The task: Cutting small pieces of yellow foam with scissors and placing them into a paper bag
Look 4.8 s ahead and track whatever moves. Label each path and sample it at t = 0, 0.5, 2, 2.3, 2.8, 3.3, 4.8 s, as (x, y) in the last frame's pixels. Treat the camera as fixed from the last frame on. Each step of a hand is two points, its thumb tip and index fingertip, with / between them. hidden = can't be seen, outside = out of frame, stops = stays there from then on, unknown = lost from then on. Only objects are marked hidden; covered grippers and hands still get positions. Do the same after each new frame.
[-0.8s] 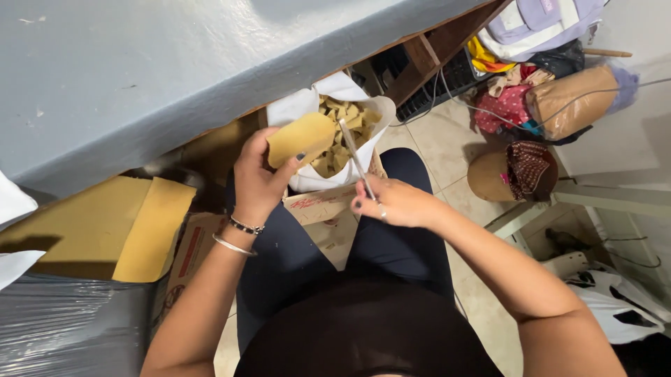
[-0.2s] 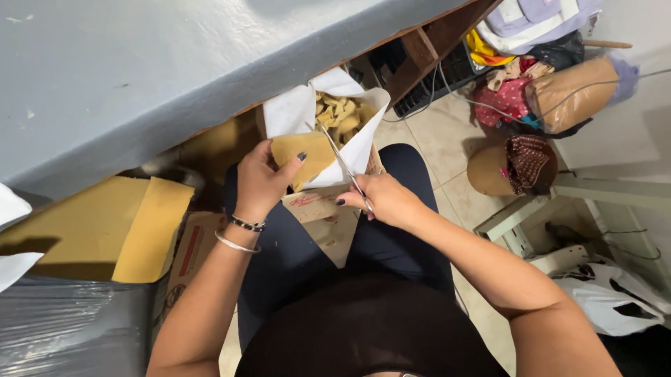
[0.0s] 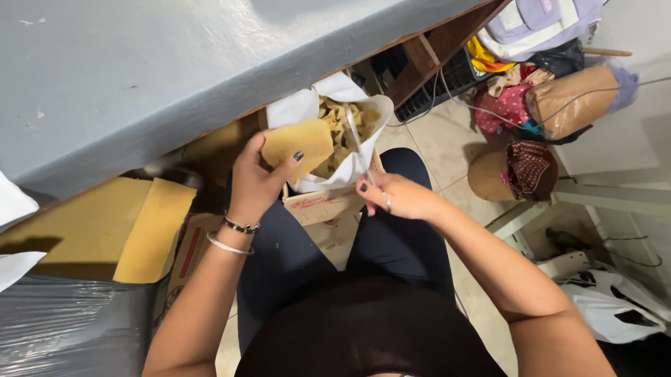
metal scissors: (362, 159) (403, 106) (340, 175) (338, 176) (347, 173) (344, 178) (347, 169)
small yellow foam piece: (299, 146) (332, 139) (309, 150) (315, 155) (311, 151) (317, 152) (319, 141)
left hand: (298, 159)/(280, 134) (302, 154)/(288, 117) (309, 144)/(311, 148) (320, 148)/(318, 156) (313, 146)/(309, 154) (320, 154)/(311, 152) (309, 154)/(307, 143)
right hand: (354, 185)/(365, 200) (353, 155)/(363, 131) (332, 201)/(343, 213) (324, 201)/(335, 214) (333, 198)/(342, 211) (330, 195)/(342, 208) (337, 193)/(349, 203)

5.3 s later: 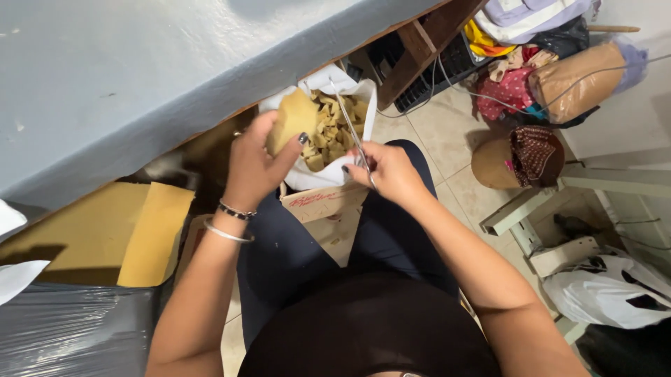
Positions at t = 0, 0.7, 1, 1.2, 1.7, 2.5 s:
metal scissors: (356, 140) (376, 143) (364, 140) (379, 111) (348, 158) (342, 157)
small yellow foam piece: (294, 120) (309, 156) (325, 160) (310, 139) (314, 150) (311, 147)
left hand: (308, 143)/(286, 116) (313, 176)/(300, 161) (320, 178)/(312, 150) (307, 159)/(305, 134) (317, 141)/(324, 136) (317, 139)/(309, 149)
right hand: (348, 171)/(352, 157) (365, 182)/(371, 171) (372, 137)/(382, 172) (375, 133)/(385, 161) (346, 193)/(362, 194) (337, 192)/(361, 185)

